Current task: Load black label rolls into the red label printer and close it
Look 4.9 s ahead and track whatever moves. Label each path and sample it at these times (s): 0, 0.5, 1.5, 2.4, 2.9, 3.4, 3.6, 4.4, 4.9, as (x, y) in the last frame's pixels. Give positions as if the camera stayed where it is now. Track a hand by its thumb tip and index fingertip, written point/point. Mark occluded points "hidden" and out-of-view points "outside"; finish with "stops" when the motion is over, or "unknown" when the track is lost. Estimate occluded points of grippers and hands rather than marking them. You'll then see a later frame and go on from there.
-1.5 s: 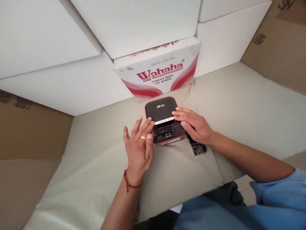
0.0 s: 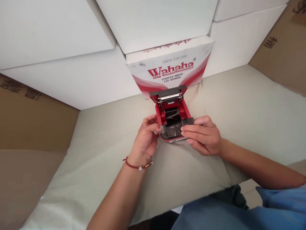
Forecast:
black label roll with smooth tail: (173, 116) (171, 115) (222, 115) (218, 129) stops
black label roll with crinkled tail: (204, 140) (204, 140) (204, 140) (212, 133) (173, 115) (173, 116) (170, 120) (173, 117) (172, 117)
left hand: (158, 129)/(155, 116) (151, 116)/(152, 116) (151, 116)/(153, 116) (151, 118)/(153, 116) (152, 118)/(154, 117) (153, 118)/(154, 117) (152, 118)/(154, 116) (172, 139)/(177, 134) (173, 141)/(184, 130)
right hand: (186, 142)/(176, 135) (176, 108)/(173, 112) (217, 104)/(213, 102) (214, 129)/(206, 124) (178, 113)/(171, 109) (173, 113)/(170, 114) (174, 133)/(168, 133) (189, 141)/(180, 139) (183, 76)/(168, 84)

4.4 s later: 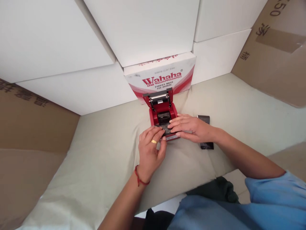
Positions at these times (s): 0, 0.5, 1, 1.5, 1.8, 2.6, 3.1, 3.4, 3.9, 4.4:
black label roll with crinkled tail: (164, 118) (164, 118) (164, 118) (164, 118) (164, 118) (164, 118) (163, 120) (165, 119) (164, 115) (189, 134)
left hand: (163, 137)/(167, 132) (165, 140)/(172, 128) (166, 138)/(171, 130) (147, 130)/(155, 121) (152, 129)/(153, 122) (153, 127)/(142, 111) (154, 127)/(150, 114) stops
right hand: (176, 137)/(169, 136) (167, 85)/(159, 91) (176, 121)/(167, 120) (176, 120)/(167, 119) (176, 131)/(169, 127) (178, 139)/(170, 135) (164, 115)/(165, 119) (164, 114)/(164, 116) (162, 115)/(162, 110) (191, 120)/(190, 119)

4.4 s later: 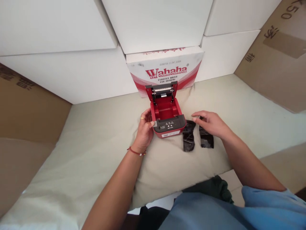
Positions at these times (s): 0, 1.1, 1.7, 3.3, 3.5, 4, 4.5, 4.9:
black label roll with smooth tail: (206, 135) (175, 120) (168, 115) (165, 115) stops
black label roll with crinkled tail: (189, 132) (188, 142) stops
left hand: (154, 121)/(151, 109) (156, 121)/(152, 109) (156, 121)/(153, 109) (169, 135)/(177, 130) (169, 135)/(177, 130) (147, 122)/(155, 112) (152, 121)/(156, 115) (154, 122)/(143, 107)
right hand: (193, 118)/(191, 117) (173, 110)/(168, 108) (165, 110)/(164, 108) (181, 75)/(168, 83) (183, 96)/(171, 102) (182, 113)/(171, 112) (180, 126)/(171, 122) (177, 132)/(170, 128)

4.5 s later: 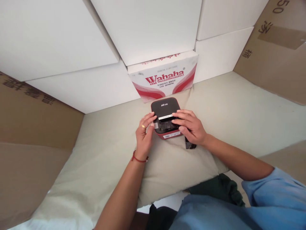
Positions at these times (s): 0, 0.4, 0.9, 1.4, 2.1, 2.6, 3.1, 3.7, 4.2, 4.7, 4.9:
black label roll with smooth tail: (165, 118) (165, 118) (165, 118) (165, 118) (167, 116) (183, 117) (202, 145) stops
black label roll with crinkled tail: (190, 143) (190, 143) (190, 143) (190, 143) (190, 143) (190, 143) (190, 133) (185, 124) (168, 114) (169, 115) (165, 118)
left hand: (154, 123)/(157, 118) (156, 125)/(145, 112) (157, 125)/(148, 114) (157, 125)/(153, 116) stops
right hand: (179, 127)/(171, 123) (178, 133)/(170, 129) (177, 133)/(170, 129) (192, 104)/(184, 104) (171, 114)/(169, 112) (188, 110)/(186, 107) (192, 121)/(190, 119) (186, 118)/(182, 110) (169, 110)/(168, 109) (165, 113)/(166, 114) (169, 124)/(166, 125)

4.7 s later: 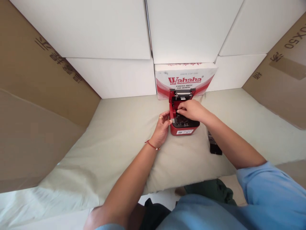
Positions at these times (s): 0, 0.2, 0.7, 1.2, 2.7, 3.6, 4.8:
black label roll with smooth tail: (215, 144) (215, 144) (215, 144) (215, 144) (215, 144) (215, 144) (206, 133)
left hand: (172, 120)/(169, 113) (172, 120)/(169, 113) (178, 125)/(180, 118) (185, 131)/(194, 126) (168, 115)/(168, 106) (173, 119)/(164, 101) (179, 113)/(177, 113)
right hand: (179, 111)/(179, 112) (186, 120)/(181, 121) (192, 131)/(185, 128) (199, 83)/(193, 83) (192, 127)/(184, 125) (194, 132)/(189, 125) (208, 125)/(205, 125)

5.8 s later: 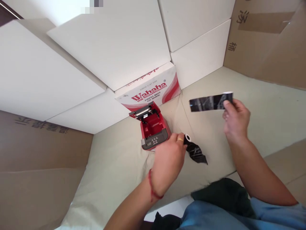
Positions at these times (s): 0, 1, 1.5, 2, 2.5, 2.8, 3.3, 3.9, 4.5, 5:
black label roll with smooth tail: (218, 102) (154, 127) stops
black label roll with crinkled tail: (192, 147) (184, 147) stops
left hand: (183, 143)/(184, 139) (149, 149)/(137, 141) (158, 154)/(157, 141) (159, 148)/(159, 143) (159, 147)/(159, 141) (158, 149)/(160, 144) (139, 151)/(139, 136) (142, 141)/(138, 133) (144, 139)/(136, 127) (144, 139)/(141, 128)
right hand: (221, 102)/(222, 103) (157, 125)/(154, 123) (155, 125)/(153, 123) (156, 122)/(155, 124) (144, 102)/(147, 102) (148, 104)/(147, 107) (163, 128)/(157, 128) (162, 137)/(156, 132) (162, 150)/(153, 145) (151, 126)/(150, 127)

